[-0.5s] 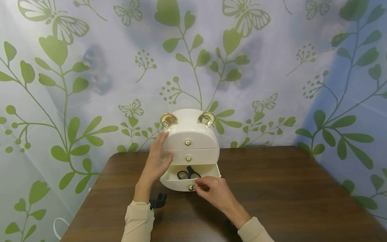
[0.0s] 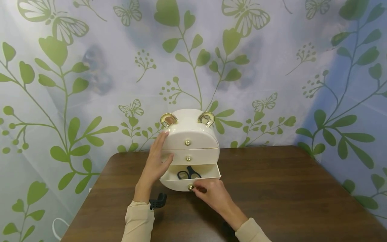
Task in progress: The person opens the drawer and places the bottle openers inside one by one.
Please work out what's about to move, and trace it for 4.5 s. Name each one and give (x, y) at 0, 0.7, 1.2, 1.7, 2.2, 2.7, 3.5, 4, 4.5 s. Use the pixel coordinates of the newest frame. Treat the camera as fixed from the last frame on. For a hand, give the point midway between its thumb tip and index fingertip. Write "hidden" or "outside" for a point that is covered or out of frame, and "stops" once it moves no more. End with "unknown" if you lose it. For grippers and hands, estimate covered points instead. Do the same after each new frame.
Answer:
white bottom drawer with gold knob: (190, 182) (189, 181) (189, 179) (189, 177) (188, 173) stops
right hand: (196, 190) (193, 190) (194, 187) (194, 184) (194, 179) (193, 176) (192, 174) (192, 173) (195, 171)

